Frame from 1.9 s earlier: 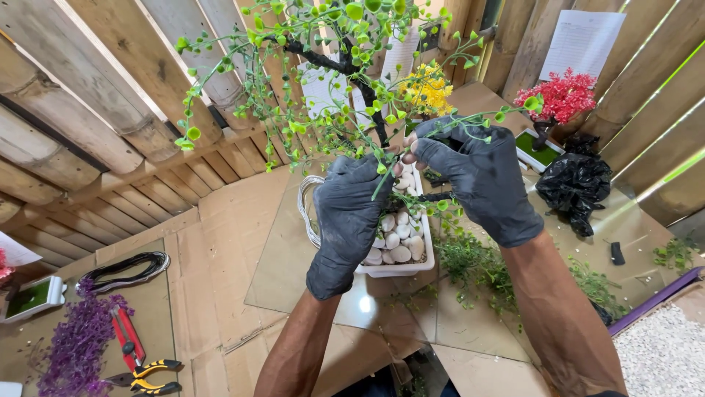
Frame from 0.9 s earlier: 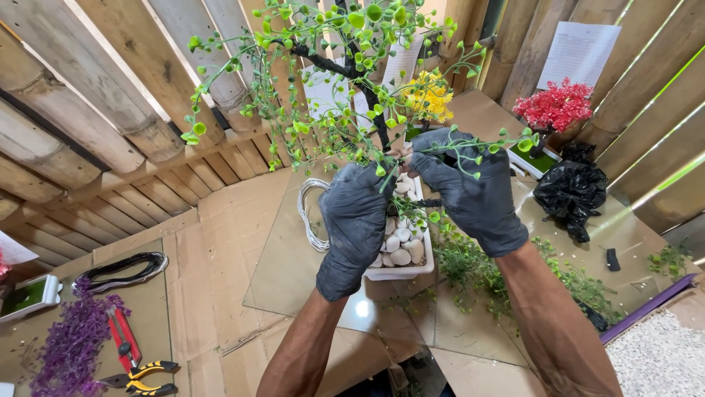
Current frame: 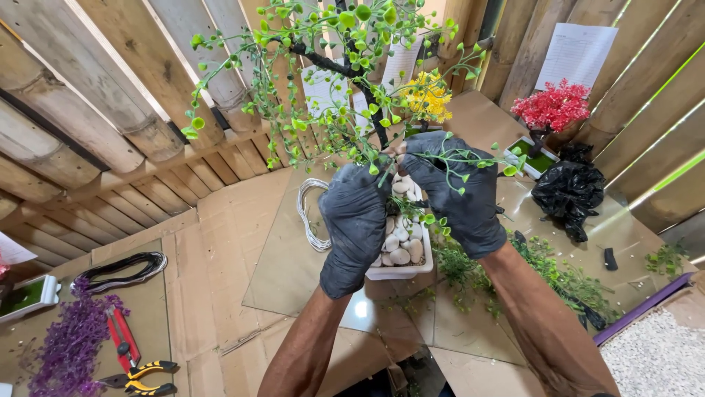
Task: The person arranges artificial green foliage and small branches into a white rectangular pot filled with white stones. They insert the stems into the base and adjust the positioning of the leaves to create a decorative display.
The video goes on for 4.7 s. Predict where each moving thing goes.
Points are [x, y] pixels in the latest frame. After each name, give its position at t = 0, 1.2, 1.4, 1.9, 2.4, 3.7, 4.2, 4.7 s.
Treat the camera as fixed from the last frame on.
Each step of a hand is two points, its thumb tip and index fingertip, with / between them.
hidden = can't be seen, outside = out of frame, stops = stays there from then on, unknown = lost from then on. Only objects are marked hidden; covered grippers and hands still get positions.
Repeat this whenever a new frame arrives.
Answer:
green round-leaf sprig: [463, 161] hidden hidden hidden [469, 145] stops
green round-leaf sprig: [410, 300] [410, 300] [410, 300] [410, 300] [401, 310] [403, 339] [369, 333] [367, 327]
left hand: [397, 165]/[383, 166] [331, 284]/[336, 277] [361, 306]/[362, 297] [387, 311]/[383, 296] [386, 313]/[392, 305] [407, 349]/[400, 357] [398, 338]/[394, 345] [399, 328]/[397, 330]
right hand: [399, 154]/[409, 146] [573, 262]/[565, 252] [520, 285]/[518, 277] [421, 301]/[420, 287] [429, 309]/[432, 299] [418, 329]/[410, 312] [444, 315]/[449, 293] [417, 338]/[423, 324]

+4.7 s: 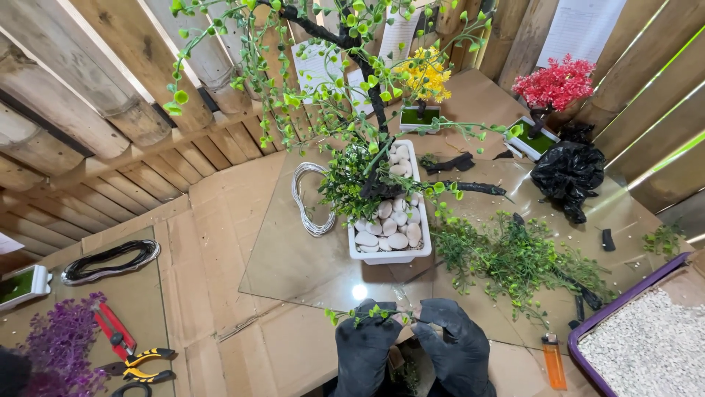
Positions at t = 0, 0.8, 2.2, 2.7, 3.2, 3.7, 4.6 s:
green round-leaf sprig: [366, 315] [364, 305] [313, 275] [303, 278] [278, 253] [259, 138] [295, 119]
left hand: [398, 314]/[396, 316] [407, 318]/[402, 310] [377, 287]/[383, 297] [365, 300]/[372, 302] [362, 263]/[361, 271] [332, 152]/[347, 165] [358, 135]/[362, 177]
right hand: [416, 325]/[422, 310] [423, 319]/[424, 305] [467, 189]/[460, 171] [313, 111]/[365, 146] [350, 98]/[418, 134] [403, 131]/[381, 117] [387, 145]/[381, 129]

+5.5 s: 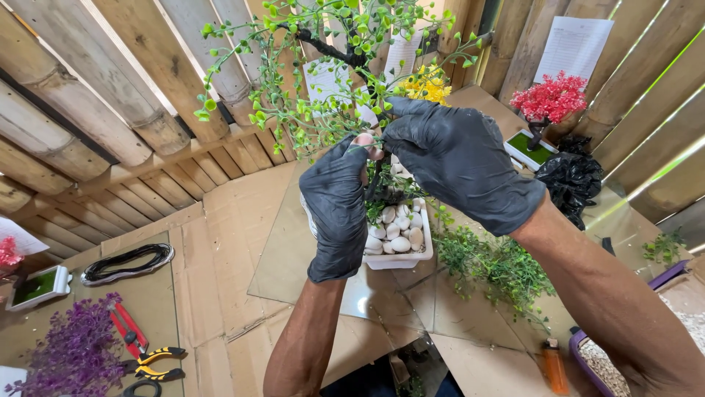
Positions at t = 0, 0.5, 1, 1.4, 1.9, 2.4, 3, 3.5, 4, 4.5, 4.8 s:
green round-leaf sprig: [308, 115] [307, 105] [304, 114] [306, 131] [313, 126] [315, 134] [313, 152] [340, 191] stops
left hand: [364, 141]/[364, 158] [370, 146]/[364, 136] [366, 143]/[376, 152] [372, 141]/[377, 148] [378, 139]/[379, 141] [384, 139]/[379, 139] [387, 154]/[392, 157] [357, 191]/[367, 226] [326, 294]/[324, 288] [343, 315]/[339, 310] [345, 315]/[341, 309]
right hand: [390, 149]/[382, 137] [389, 144]/[386, 132] [389, 144]/[384, 133] [390, 140]/[383, 132] [390, 137]/[380, 133] [388, 137]/[382, 131] [417, 136]/[422, 129] [603, 191]/[591, 185] [538, 254]/[538, 241] [482, 266]/[486, 255] [494, 243]/[499, 242]

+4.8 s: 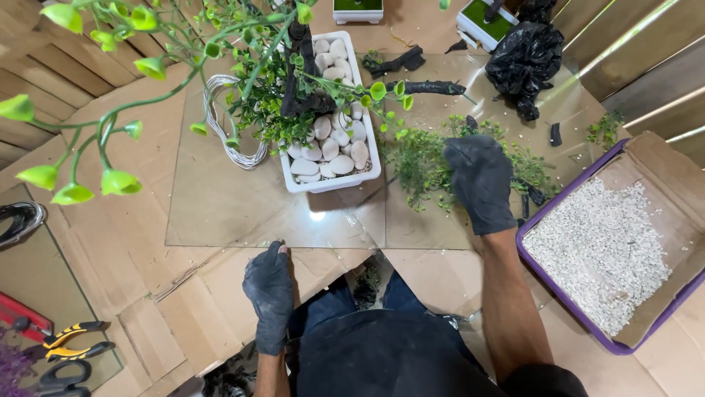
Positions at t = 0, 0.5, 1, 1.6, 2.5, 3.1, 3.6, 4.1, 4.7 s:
green round-leaf sprig: [233, 121] [233, 121] [233, 121] [233, 121] [202, 100] [175, 40] [192, 86] [247, 25] outside
green round-leaf sprig: hidden [483, 82] [630, 133] [603, 142] [468, 127] [470, 104] [497, 78] [464, 47] [454, 40]
left hand: [285, 248]/[280, 243] [282, 251]/[277, 244] [271, 252]/[267, 244] [309, 193]/[293, 177] [287, 63]/[262, 46] [274, 37]/[242, 20] [269, 28]/outside [288, 21]/outside [300, 24]/outside
right hand: [444, 147]/[449, 145] [507, 112]/[488, 125] [553, 151]/[548, 138] [459, 163]/[452, 153] [365, 75]/[390, 51] [359, 70]/[399, 43] [372, 80]/[405, 70] [403, 83]/[404, 21] [387, 84]/[395, 15]

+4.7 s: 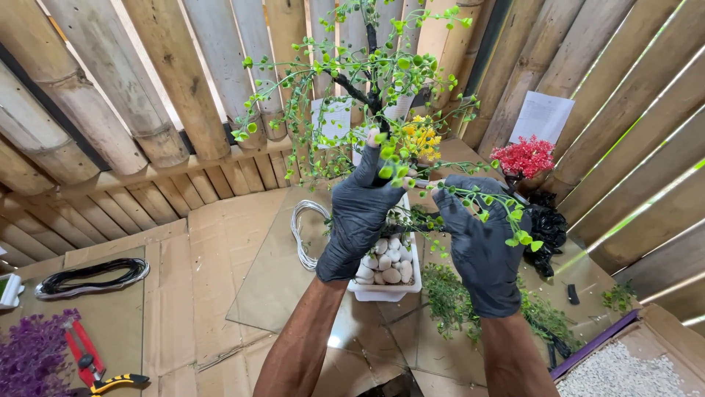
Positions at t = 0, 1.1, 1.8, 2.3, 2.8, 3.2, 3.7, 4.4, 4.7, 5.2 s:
green round-leaf sprig: [394, 160] [419, 154] [431, 149] [438, 149] [445, 153] [447, 153] [450, 157] [437, 156] [442, 164] [446, 165]
green round-leaf sprig: [490, 204] [482, 193] [471, 202] [470, 207] [467, 217] [475, 213] [467, 217] [467, 210] [461, 223] [458, 231]
left hand: [405, 183]/[376, 139] [411, 178]/[383, 138] [413, 179]/[386, 137] [416, 178]/[388, 138] [416, 178]/[387, 138] [414, 178]/[387, 142] [412, 179]/[388, 144] stops
right hand: [446, 221]/[457, 187] [423, 213]/[447, 176] [420, 201]/[449, 173] [415, 201]/[449, 172] [414, 203]/[447, 175] [432, 191]/[457, 173] [424, 191]/[441, 174] [427, 190]/[437, 175] [429, 197]/[438, 180] [428, 203]/[435, 183]

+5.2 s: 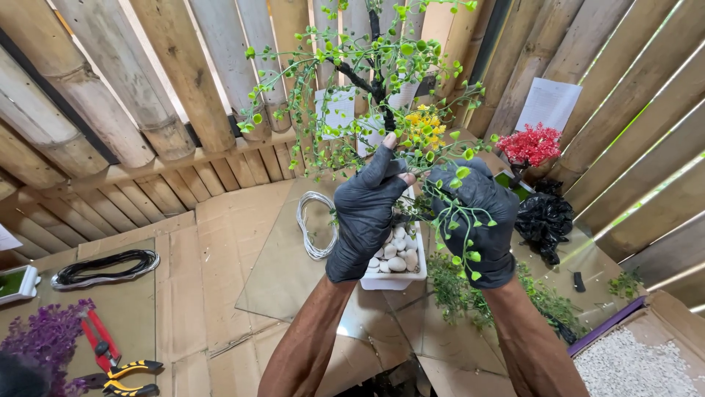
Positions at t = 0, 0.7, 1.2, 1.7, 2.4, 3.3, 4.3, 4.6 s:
green round-leaf sprig: [445, 154] [427, 143] [442, 145] [447, 147] [452, 149] [374, 218] stops
green round-leaf sprig: [457, 221] [449, 216] [479, 189] [462, 220] [460, 224] [417, 246] stops
left hand: [411, 173]/[387, 140] [408, 171]/[378, 139] [413, 173]/[388, 142] [416, 171]/[391, 140] [415, 171]/[391, 142] [357, 192]/[348, 166] [317, 312]/[314, 305] [316, 315]/[313, 307]
right hand: [428, 193]/[433, 173] [423, 185]/[429, 173] [435, 189]/[445, 167] [427, 185]/[436, 171] [430, 184]/[436, 172] [521, 212]/[507, 200] [508, 303]/[509, 292] [528, 281]/[530, 277]

